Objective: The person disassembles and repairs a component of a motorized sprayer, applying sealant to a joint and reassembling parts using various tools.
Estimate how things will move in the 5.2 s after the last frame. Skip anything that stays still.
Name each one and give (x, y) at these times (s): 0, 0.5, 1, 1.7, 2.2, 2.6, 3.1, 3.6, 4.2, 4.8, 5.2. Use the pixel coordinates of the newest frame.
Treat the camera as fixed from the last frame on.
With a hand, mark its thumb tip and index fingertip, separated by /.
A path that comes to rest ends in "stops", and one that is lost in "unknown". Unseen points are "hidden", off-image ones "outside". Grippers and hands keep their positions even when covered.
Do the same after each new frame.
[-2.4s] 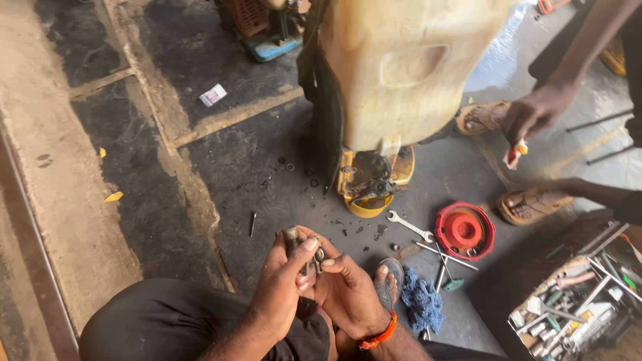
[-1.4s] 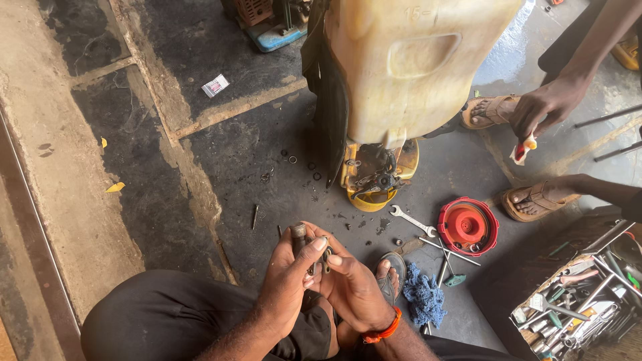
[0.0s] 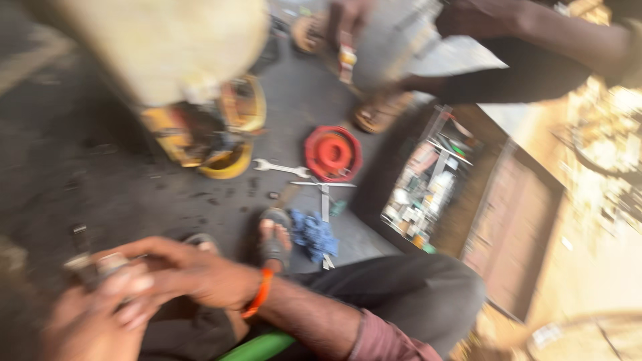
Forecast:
small metal pump housing: (98, 269) hidden hidden (128, 270) (124, 270) (129, 264) (141, 274) (133, 290) (105, 307) (109, 306) (112, 303)
small green-handled screwdriver: hidden hidden hidden hidden hidden hidden hidden (428, 157) (162, 298) (164, 295) (168, 294)
right hand: (141, 282)/(116, 263) (331, 247)/(323, 210) (426, 178)/(425, 175) (414, 185)/(423, 196) (405, 180)/(413, 194) (416, 177)/(428, 190) (434, 173)/(444, 186) (435, 160)/(422, 159) (162, 313)/(153, 298) (160, 310)/(150, 292) (151, 305)/(149, 294)

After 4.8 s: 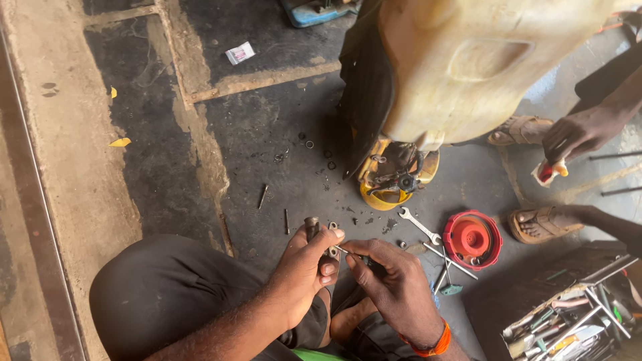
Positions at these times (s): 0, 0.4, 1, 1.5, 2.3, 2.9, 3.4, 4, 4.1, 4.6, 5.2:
small metal pump housing: (321, 242) (323, 240) (330, 242) (340, 250) (347, 251) (349, 251) (346, 259) (340, 258) (340, 244) (331, 247) (323, 244)
small green-handled screwdriver: (356, 257) (361, 258) (368, 259) (370, 264) (381, 262) (391, 265) (382, 266) (375, 265) hidden hidden hidden
left hand: (338, 232)/(328, 236) (344, 235)/(331, 239) (345, 237)/(336, 241) (351, 250)/(345, 253) (359, 252)/(352, 252) (361, 270)/(362, 237) (355, 254)/(363, 245) (353, 239)/(350, 246) (354, 233)/(352, 249) (344, 231)/(341, 247) (332, 225)/(336, 234)
right hand: (350, 265)/(347, 249) (349, 258)/(345, 249) (362, 262)/(355, 257) (363, 268)/(357, 262) (374, 263)/(355, 247) (372, 270)/(353, 255) (370, 267)/(350, 251) (357, 259)/(343, 245) (366, 255)/(345, 244) (382, 243)/(366, 238) (369, 258)/(383, 229)

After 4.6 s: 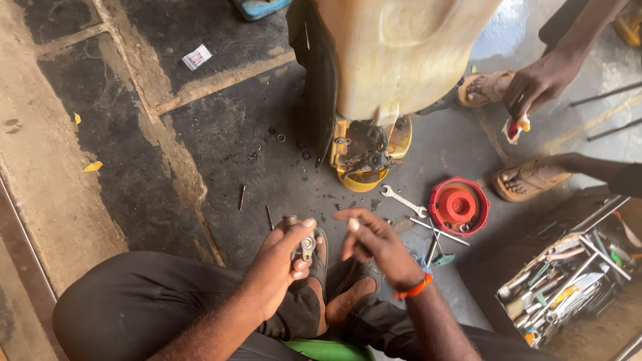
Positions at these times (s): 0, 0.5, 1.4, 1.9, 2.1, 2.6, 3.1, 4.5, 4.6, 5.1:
small metal pump housing: (300, 242) (293, 239) (317, 238) (329, 311) (330, 306) (325, 281) (302, 252) (312, 250) stops
red and white sealant sachet: (515, 128) (515, 128) (515, 128) (515, 128) (515, 128) (515, 128) (503, 129) (344, 229) (345, 230) (334, 237)
left hand: (310, 224)/(311, 240) (299, 220)/(307, 228) (296, 219)/(309, 234) (341, 308)/(350, 263) (349, 305)/(343, 244) (341, 293)/(335, 241) (323, 237)/(316, 235) (333, 259)/(320, 244) (337, 261)/(323, 245) (333, 256)/(318, 241)
right hand: (358, 229)/(344, 226) (348, 246)/(359, 215) (317, 264)/(322, 217) (353, 329)/(321, 282) (354, 326)/(321, 277) (349, 296)/(336, 235) (475, 136)/(512, 132) (342, 246)/(335, 230) (345, 243)/(338, 227) (338, 252)/(341, 231)

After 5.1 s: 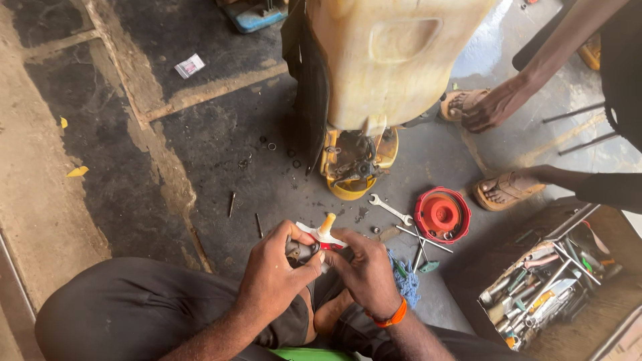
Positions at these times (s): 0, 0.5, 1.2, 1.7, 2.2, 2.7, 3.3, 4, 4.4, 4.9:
small metal pump housing: (301, 252) (300, 255) (304, 260) (301, 257) (298, 255) (297, 260) (289, 248) (277, 240) (274, 239) (283, 238)
red and white sealant sachet: (323, 239) (321, 244) (326, 251) (322, 250) (323, 253) (405, 212) (405, 180) (405, 180) (405, 180) hidden
left hand: (320, 260)/(306, 246) (321, 263)/(307, 248) (320, 267)/(306, 249) (317, 265)/(303, 248) (317, 262)/(303, 247) (306, 241)/(308, 236) (291, 223)/(294, 219) (278, 219)/(277, 213) (278, 220)/(273, 210) (304, 244)/(290, 213)
right hand: (325, 258)/(328, 237) (326, 258)/(328, 244) (355, 256)/(341, 208) (359, 268)/(327, 228) (341, 262)/(339, 212) (408, 209)/(433, 182) (340, 272)/(325, 210) (266, 291)/(301, 220) (273, 292)/(292, 224) (327, 280)/(300, 241)

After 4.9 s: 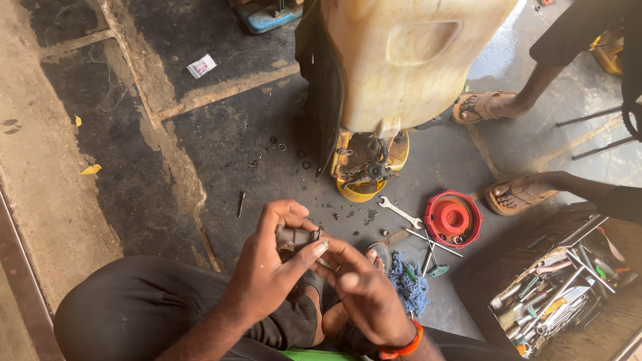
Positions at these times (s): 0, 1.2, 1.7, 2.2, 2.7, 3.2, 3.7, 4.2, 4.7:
small metal pump housing: (298, 240) (296, 274) (300, 260) (308, 262) (311, 260) (308, 271) (312, 263) stops
left hand: (319, 246)/(304, 214) (319, 262)/(314, 258) (317, 248)/(314, 239) (319, 246)/(320, 238) (331, 253)/(324, 238) (319, 252)/(323, 250) (316, 241)/(322, 236) (314, 242)/(320, 231) (317, 241)/(320, 230)
right hand: (342, 283)/(315, 243) (347, 303)/(320, 273) (344, 305)/(324, 267) (360, 304)/(344, 265) (348, 332)/(322, 265) (377, 315)/(349, 276) (331, 319)/(327, 251) (357, 310)/(348, 253) (348, 297)/(333, 259)

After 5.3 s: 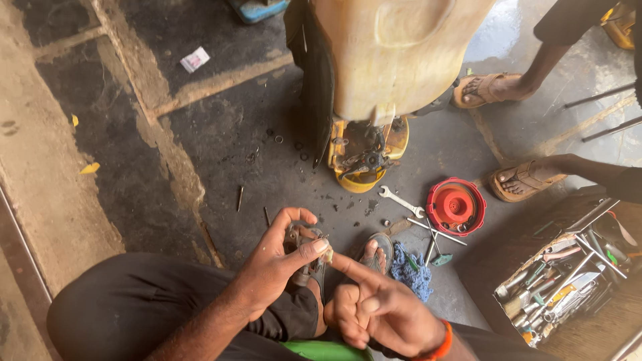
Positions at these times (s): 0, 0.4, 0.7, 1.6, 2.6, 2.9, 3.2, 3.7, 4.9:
small metal pump housing: (305, 253) (308, 270) (310, 270) (301, 253) (303, 261) (307, 263) (302, 248) (300, 256) (307, 261)
left hand: (321, 243)/(316, 225) (321, 254)/(321, 251) (316, 249)/(324, 247) (313, 237)/(311, 222) (305, 241)/(317, 229) (319, 253)/(321, 237) (325, 254)/(316, 224) (303, 241)/(312, 221) (329, 274)/(318, 230)
right hand: (350, 307)/(322, 261) (365, 299)/(329, 266) (374, 315)/(353, 284) (364, 302)/(338, 261) (366, 307)/(343, 269) (353, 298)/(327, 266) (344, 318)/(318, 268) (382, 311)/(336, 271) (394, 314)/(324, 273)

